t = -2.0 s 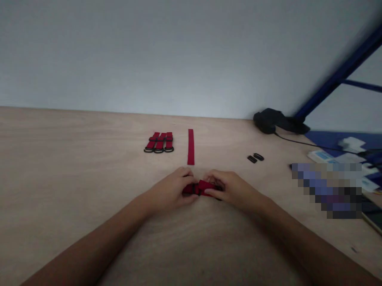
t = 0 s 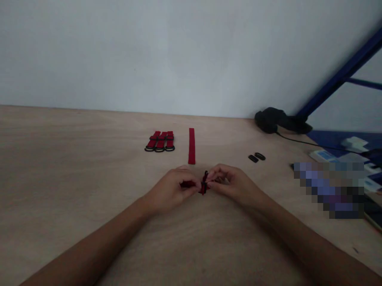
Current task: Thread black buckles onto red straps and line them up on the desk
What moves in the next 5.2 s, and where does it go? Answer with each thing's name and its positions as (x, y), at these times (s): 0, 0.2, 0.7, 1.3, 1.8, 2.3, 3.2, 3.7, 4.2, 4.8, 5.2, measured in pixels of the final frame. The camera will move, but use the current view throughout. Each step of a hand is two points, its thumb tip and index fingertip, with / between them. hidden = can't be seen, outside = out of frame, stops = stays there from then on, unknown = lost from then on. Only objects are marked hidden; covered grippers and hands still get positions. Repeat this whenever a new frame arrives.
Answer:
left hand: (199, 186)/(202, 191) (205, 191)/(200, 191) (199, 184)/(198, 190) (198, 184)/(200, 188) (197, 182)/(198, 183) (200, 187)/(200, 188) (202, 191)/(203, 192) (203, 195)/(207, 183) (206, 199)/(209, 185) (202, 186)/(196, 179) (202, 189)/(201, 193)
right hand: (207, 183)/(208, 181) (206, 179)/(209, 178) (203, 187)/(199, 180) (203, 189)/(201, 182) (206, 184)/(210, 188) (209, 190)/(218, 191) (206, 185)/(210, 192) (206, 184)/(210, 194) (205, 185)/(212, 191) (209, 179)/(216, 186) (205, 183)/(213, 189)

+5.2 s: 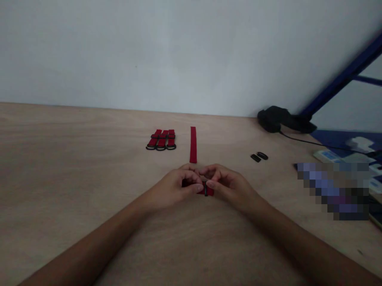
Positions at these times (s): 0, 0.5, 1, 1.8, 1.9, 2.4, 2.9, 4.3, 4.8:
red strap with black buckle and ring: (204, 189) (205, 191) (206, 189) (201, 182) (200, 183) stops
left hand: (204, 188)/(203, 192) (204, 188)/(199, 193) (203, 186)/(199, 190) (194, 179)/(194, 182) (196, 177)/(193, 181) (189, 180)/(191, 179) (202, 191)/(201, 184) (193, 183)/(189, 177) (193, 188)/(192, 184)
right hand: (207, 182)/(215, 188) (197, 206)/(215, 191) (203, 197)/(212, 187) (200, 191)/(197, 176) (200, 191)/(194, 174) (207, 189)/(204, 185) (205, 190)/(202, 189) (205, 189)/(197, 179) (208, 188)/(200, 183)

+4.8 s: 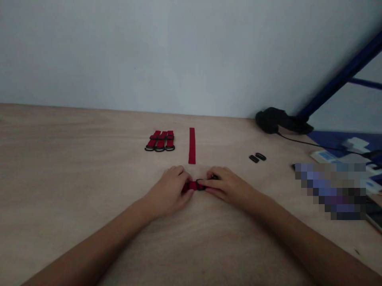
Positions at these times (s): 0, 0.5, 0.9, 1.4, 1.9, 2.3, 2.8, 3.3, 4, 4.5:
red strap with black buckle and ring: (196, 185) (201, 187) (201, 187) (201, 185) (202, 185) (202, 188) (201, 188) (201, 191) (199, 188) (199, 183)
left hand: (192, 190)/(191, 185) (194, 184)/(194, 187) (193, 182)/(195, 179) (190, 181)/(190, 180) (201, 192)/(206, 179) (205, 196)/(206, 185) (202, 196)/(206, 189) (202, 198)/(207, 190) (199, 196)/(204, 186) (187, 187)/(195, 177)
right hand: (207, 189)/(198, 185) (197, 193)/(196, 182) (198, 192)/(197, 184) (201, 191)/(203, 186) (203, 196)/(197, 180) (206, 194)/(202, 190) (208, 193)/(203, 190) (207, 196)/(202, 192) (210, 193)/(204, 184) (209, 195)/(207, 186)

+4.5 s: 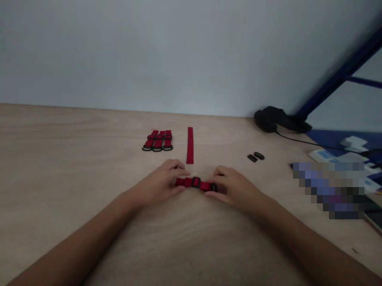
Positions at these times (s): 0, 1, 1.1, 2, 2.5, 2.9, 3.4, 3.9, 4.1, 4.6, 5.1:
red strap with black buckle and ring: (196, 184) (195, 190) (194, 190) (177, 140) stops
red strap: (190, 145) (190, 145) (190, 145) (190, 145) (188, 145) (196, 158) (201, 177) (204, 181) (205, 181) (192, 182) (205, 177)
black slider buckle: (252, 158) (252, 158) (252, 158) (252, 158) (252, 158) (252, 158) (252, 158) (238, 162) (236, 165) (194, 182) (175, 172)
left hand: (185, 187)/(192, 177) (184, 187)/(190, 189) (181, 176)/(186, 174) (166, 160)/(166, 148) (163, 160)/(163, 146) (169, 163)/(171, 153) (186, 186)/(192, 186) (183, 185)/(194, 188) (183, 184)/(193, 187) (193, 188)/(198, 179) (178, 176)/(179, 158)
right hand: (206, 195)/(205, 186) (209, 208)/(198, 194) (207, 208)/(194, 193) (160, 170)/(173, 145) (172, 146)/(179, 133) (199, 179)/(199, 178) (222, 175)/(216, 173) (239, 163)/(236, 161) (232, 166)/(229, 166) (197, 181)/(194, 176) (211, 176)/(208, 170)

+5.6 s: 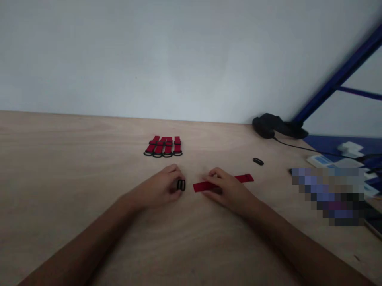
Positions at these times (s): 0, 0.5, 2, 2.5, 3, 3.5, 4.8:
red strap: (224, 183) (219, 189) (222, 189) (222, 189) (221, 190) (216, 190) (201, 190)
black slider buckle: (181, 185) (186, 187) (191, 191) (194, 191) (196, 192) (199, 189) (193, 189)
left hand: (179, 191)/(186, 185) (180, 195)/(189, 188) (186, 200)/(200, 189) (188, 200)/(199, 187) (190, 200)/(202, 190) (193, 193)/(199, 184) (193, 197)/(200, 189)
right hand: (207, 191)/(201, 180) (204, 192)/(204, 193) (201, 188)/(200, 192) (201, 188)/(201, 193) (200, 188)/(200, 193) (197, 196)/(196, 183) (202, 186)/(201, 186)

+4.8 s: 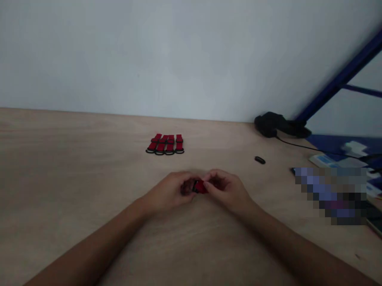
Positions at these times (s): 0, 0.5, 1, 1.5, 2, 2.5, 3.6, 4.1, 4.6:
left hand: (195, 194)/(202, 187) (198, 196)/(201, 192) (197, 194)/(200, 183) (196, 188)/(197, 179) (190, 186)/(193, 171) (184, 187)/(191, 187) (190, 189)/(195, 178) (194, 187)/(198, 180) (194, 184)/(198, 183)
right hand: (205, 184)/(203, 184) (202, 188)/(201, 190) (196, 199)/(193, 179) (195, 193)/(187, 174) (198, 192)/(189, 178) (195, 196)/(189, 180) (205, 197)/(204, 189) (208, 184)/(203, 184) (208, 184)/(202, 182)

